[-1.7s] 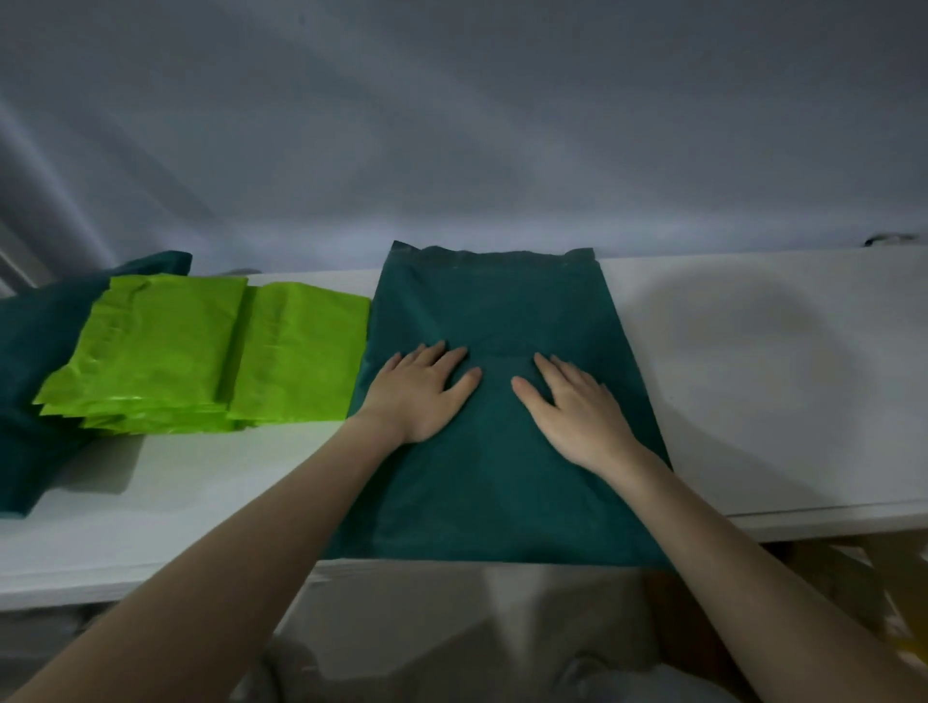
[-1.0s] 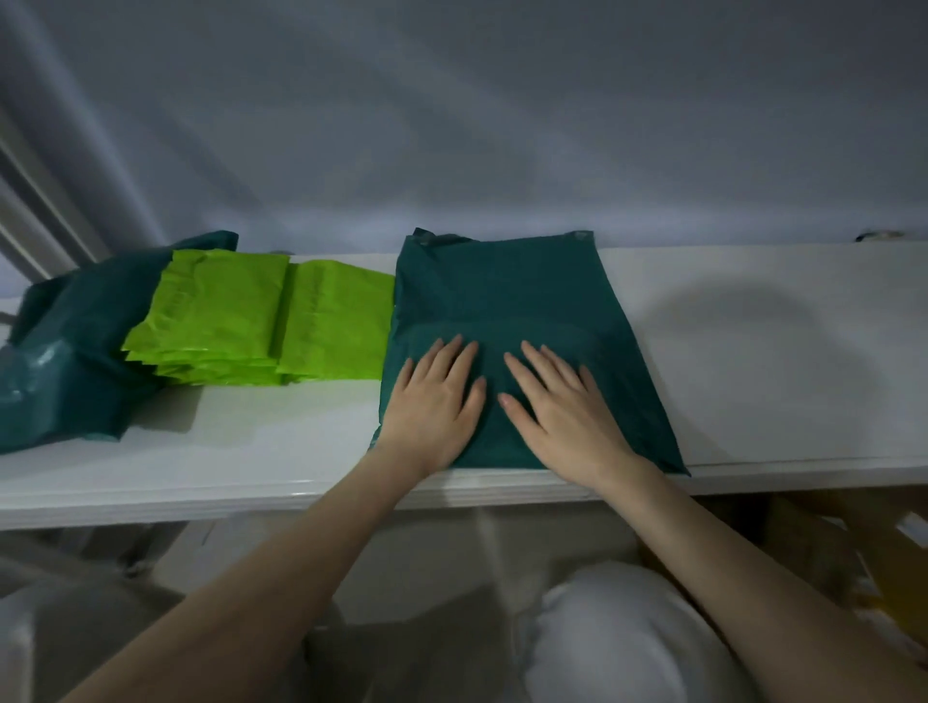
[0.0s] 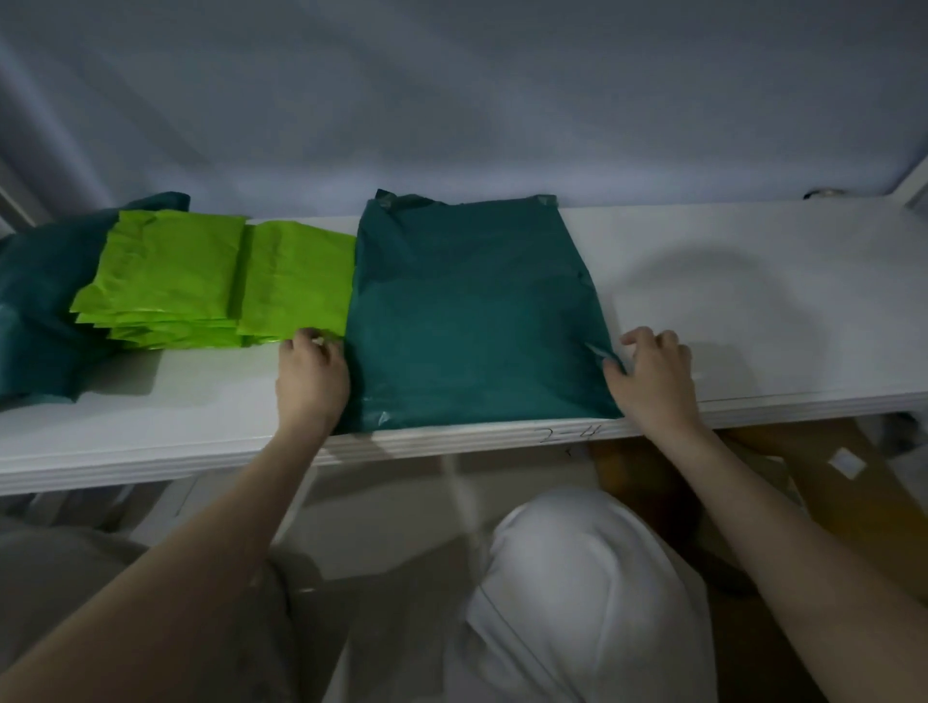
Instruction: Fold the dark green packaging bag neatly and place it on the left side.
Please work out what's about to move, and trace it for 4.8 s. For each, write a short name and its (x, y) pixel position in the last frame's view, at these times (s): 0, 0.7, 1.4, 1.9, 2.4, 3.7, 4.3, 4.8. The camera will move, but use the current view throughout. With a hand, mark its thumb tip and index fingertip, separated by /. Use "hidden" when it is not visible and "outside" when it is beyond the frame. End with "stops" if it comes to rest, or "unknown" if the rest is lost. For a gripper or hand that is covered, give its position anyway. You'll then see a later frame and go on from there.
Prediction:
dark green packaging bag: (476, 312) (470, 305) (477, 325) (479, 331) (484, 326) (494, 322) (489, 295) (504, 339)
left hand: (322, 338)/(314, 339) (339, 335)/(325, 347) (350, 245)/(347, 254) (359, 239)/(357, 242) (367, 226)/(363, 232) (392, 268)/(392, 279) (355, 273)/(378, 246) (368, 309)/(377, 283)
right hand: (609, 355)/(624, 339) (618, 361)/(615, 389) (578, 279)/(576, 281) (581, 258)/(581, 266) (579, 245)/(579, 248) (607, 233)/(595, 271) (604, 212)/(582, 219) (599, 275)/(604, 285)

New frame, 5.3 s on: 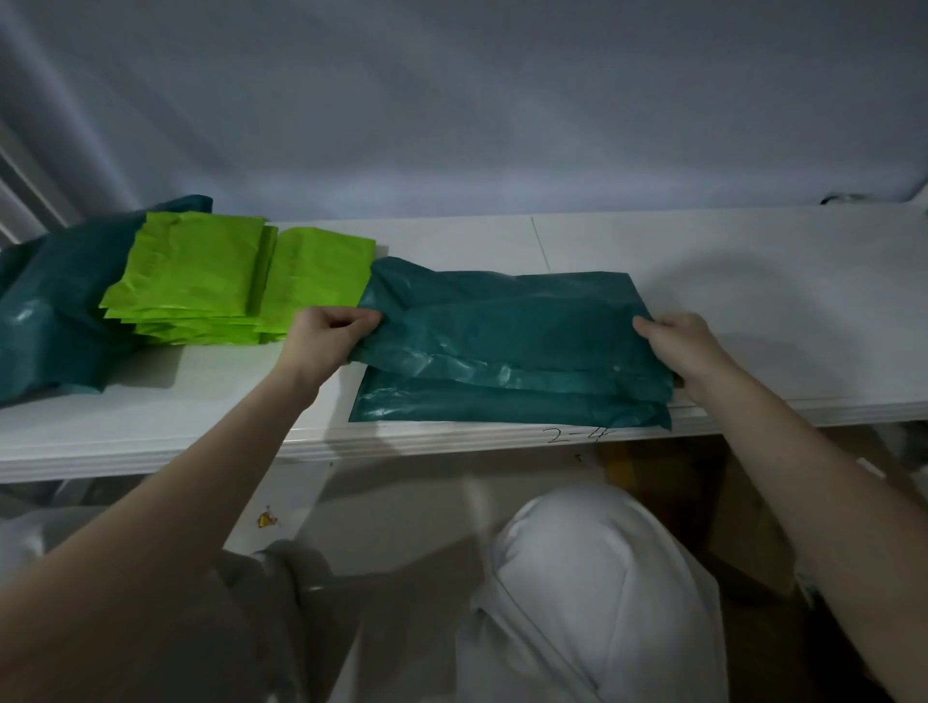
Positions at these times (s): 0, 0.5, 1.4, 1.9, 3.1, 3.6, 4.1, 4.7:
dark green packaging bag: (510, 345) (515, 352) (516, 357) (516, 362) (499, 341) (507, 329) (512, 308) (510, 304)
left hand: (378, 315)/(380, 315) (377, 334)/(381, 303) (393, 367)/(384, 336) (382, 245)/(375, 270) (412, 232)/(403, 225) (493, 298)/(477, 262) (475, 261)/(464, 238) (413, 367)/(410, 350)
right hand: (631, 318)/(627, 333) (647, 322)/(650, 345) (634, 354)/(654, 342) (627, 274)/(621, 290) (601, 253)/(605, 247) (502, 301)/(515, 266) (507, 281)/(524, 250) (430, 379)/(429, 364)

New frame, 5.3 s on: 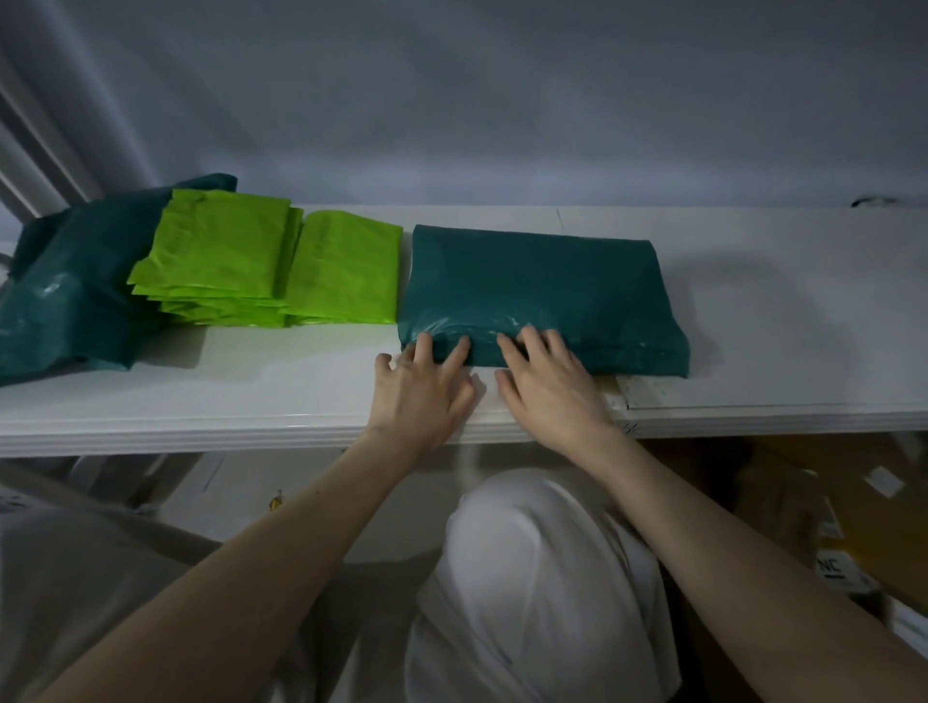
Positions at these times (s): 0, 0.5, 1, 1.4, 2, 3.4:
dark green packaging bag: (539, 300) (541, 298) (541, 297) (539, 296) (534, 299) (500, 283)
left hand: (465, 383)/(450, 354) (512, 371)/(503, 331) (544, 391)/(535, 360) (582, 372)/(564, 355) (605, 386)/(597, 347) (459, 280)/(441, 237)
right hand: (500, 370)/(509, 334) (546, 383)/(559, 358) (576, 381)/(584, 356) (591, 384)/(601, 362) (649, 381)/(654, 360) (526, 286)/(560, 245)

